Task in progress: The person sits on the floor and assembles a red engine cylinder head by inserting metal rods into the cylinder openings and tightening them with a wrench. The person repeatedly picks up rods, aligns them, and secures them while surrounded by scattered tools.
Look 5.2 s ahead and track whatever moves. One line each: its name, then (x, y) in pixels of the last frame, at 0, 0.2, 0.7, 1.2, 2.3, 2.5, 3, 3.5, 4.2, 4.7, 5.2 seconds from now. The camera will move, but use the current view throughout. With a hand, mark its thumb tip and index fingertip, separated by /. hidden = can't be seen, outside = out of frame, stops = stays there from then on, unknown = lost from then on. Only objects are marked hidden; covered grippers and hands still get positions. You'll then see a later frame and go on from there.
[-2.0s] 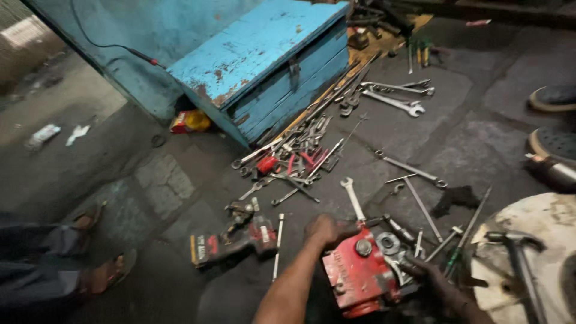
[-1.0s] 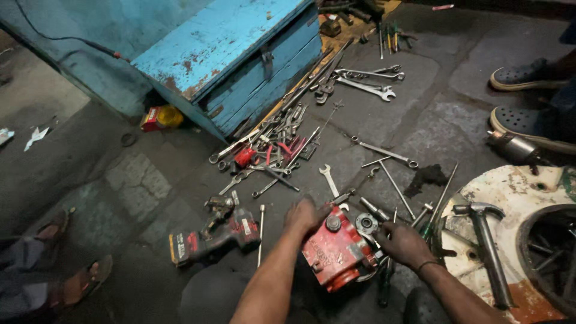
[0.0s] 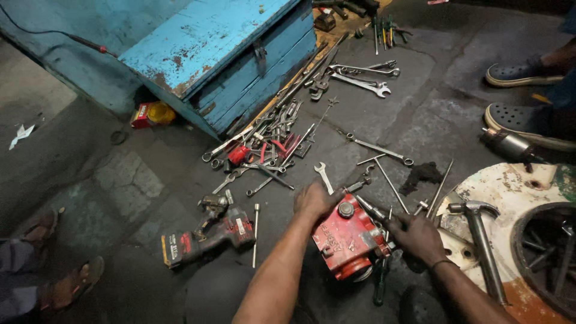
red engine cylinder head block: (349, 238) (342, 236) (343, 231) (346, 231) (365, 258) (367, 267) (352, 310) (350, 318) (347, 287) (345, 279) (337, 257)
left hand: (343, 194)/(322, 188) (335, 193)/(313, 188) (329, 181)/(321, 189) (337, 200)/(326, 198) (307, 222)/(305, 222) (310, 236)/(299, 236) (312, 253)/(314, 253) (313, 263)/(313, 258) (321, 220)/(317, 222) (339, 195)/(336, 185) (332, 201)/(326, 188)
right hand: (388, 224)/(395, 217) (386, 217)/(394, 213) (378, 185)/(388, 195) (351, 237)/(363, 237) (402, 287)/(413, 271) (398, 302)/(410, 286) outside outside (384, 323)/(379, 311) (338, 135)/(340, 136) (331, 84)/(335, 74)

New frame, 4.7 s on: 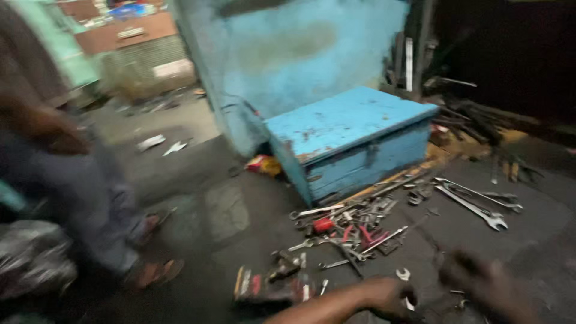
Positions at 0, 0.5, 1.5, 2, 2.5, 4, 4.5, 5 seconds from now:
left hand: (414, 315)/(412, 301) (408, 317)/(404, 299) (402, 297)/(394, 282) (422, 283)/(413, 263) outside/(403, 317) (400, 254)/(386, 228) (400, 247)/(385, 219) (401, 246)/(389, 218)
right hand: (438, 248)/(439, 250) (454, 201)/(459, 194) (550, 241)/(562, 231) outside (542, 271)/(566, 264) (475, 307)/(488, 309) (474, 310)/(480, 308) (471, 310)/(478, 304)

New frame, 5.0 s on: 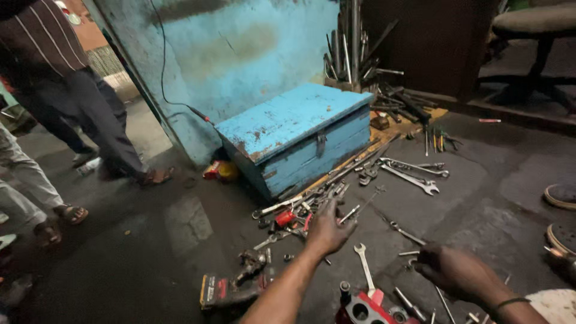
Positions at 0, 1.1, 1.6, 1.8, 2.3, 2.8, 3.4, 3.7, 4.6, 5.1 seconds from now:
red engine cylinder head block: (367, 312) (367, 312) (367, 312) (367, 312) (367, 312) outside (367, 308) (360, 314) outside outside
left hand: (354, 224)/(341, 201) (366, 219)/(353, 216) (338, 210)/(314, 171) (334, 210)/(311, 176) (352, 250)/(351, 236) (364, 310)/(356, 320) (382, 288)/(381, 276) (371, 271)/(361, 262) (367, 291)/(362, 282) (367, 295)/(362, 287)
right hand: (418, 268)/(424, 261) (394, 267)/(394, 238) (427, 242)/(447, 195) (421, 244)/(429, 217) (482, 195)/(490, 187) (507, 190)/(523, 184) (484, 201)/(492, 199) (378, 250)/(387, 239) outside outside

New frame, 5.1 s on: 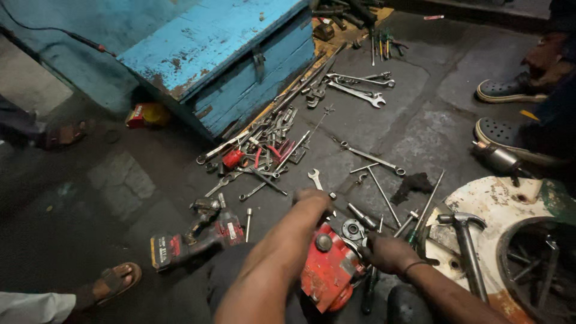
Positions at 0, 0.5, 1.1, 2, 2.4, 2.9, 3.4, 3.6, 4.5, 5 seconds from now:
red engine cylinder head block: (329, 268) (331, 265) (330, 256) (324, 259) (324, 260) (326, 263) (325, 262) (323, 260) (328, 261) (333, 241)
left hand: (325, 213)/(321, 205) (331, 216)/(322, 209) (333, 225)/(315, 221) (324, 218)/(302, 218) (330, 209)/(310, 212) (329, 214)/(308, 214) (323, 213)/(305, 217) (321, 207)/(303, 211) (327, 222)/(315, 208) (330, 211)/(313, 205)
right hand: (361, 249)/(370, 244) (367, 254)/(372, 252) (368, 247)/(372, 244) (396, 187)/(402, 182) (383, 200)/(390, 193) (380, 208)/(385, 198) (377, 211)/(383, 200) (375, 214)/(380, 202) (346, 203)/(320, 191) (380, 197)/(386, 189)

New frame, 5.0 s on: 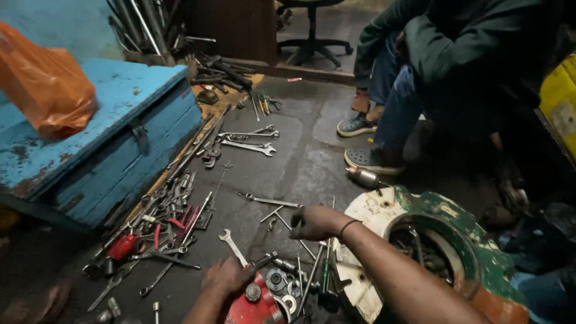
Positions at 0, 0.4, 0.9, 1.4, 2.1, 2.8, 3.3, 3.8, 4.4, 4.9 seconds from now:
red engine cylinder head block: (254, 304) (255, 299) (260, 301) (260, 297) (261, 319) outside (263, 319) (272, 295) (282, 296) (280, 304)
left hand: (253, 267)/(234, 267) (251, 265)/(230, 265) (255, 266)/(239, 265) (253, 266)/(238, 268) (259, 260)/(233, 250) (267, 275)/(257, 272) (263, 261)/(252, 262) (248, 247)/(242, 258) (258, 268)/(253, 270) (248, 264)/(244, 256)
right hand: (294, 238)/(297, 228) (300, 239)/(305, 230) (298, 247)/(303, 238) (301, 246)/(307, 238) (305, 251)/(309, 240) (293, 318)/(306, 310) (302, 286)/(315, 291) (295, 261)/(305, 252) (242, 260)/(255, 245) (237, 272)/(230, 260)

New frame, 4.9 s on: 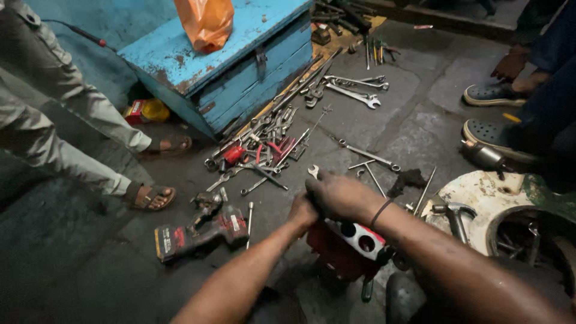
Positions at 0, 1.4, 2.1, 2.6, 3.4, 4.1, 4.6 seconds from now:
red engine cylinder head block: (347, 243) (349, 261) (348, 256) (348, 252) (349, 260) stops
left hand: (323, 202)/(321, 195) (349, 219)/(344, 210) (351, 216)/(344, 196) (329, 227)/(331, 199) (348, 220)/(341, 190) (352, 209)/(348, 196) (351, 212)/(347, 195)
right hand: (319, 201)/(315, 190) (332, 210)/(340, 197) (337, 203)/(342, 191) (339, 200)/(348, 188) (413, 121)/(374, 152) (364, 171)/(358, 178) (358, 188)/(356, 184)

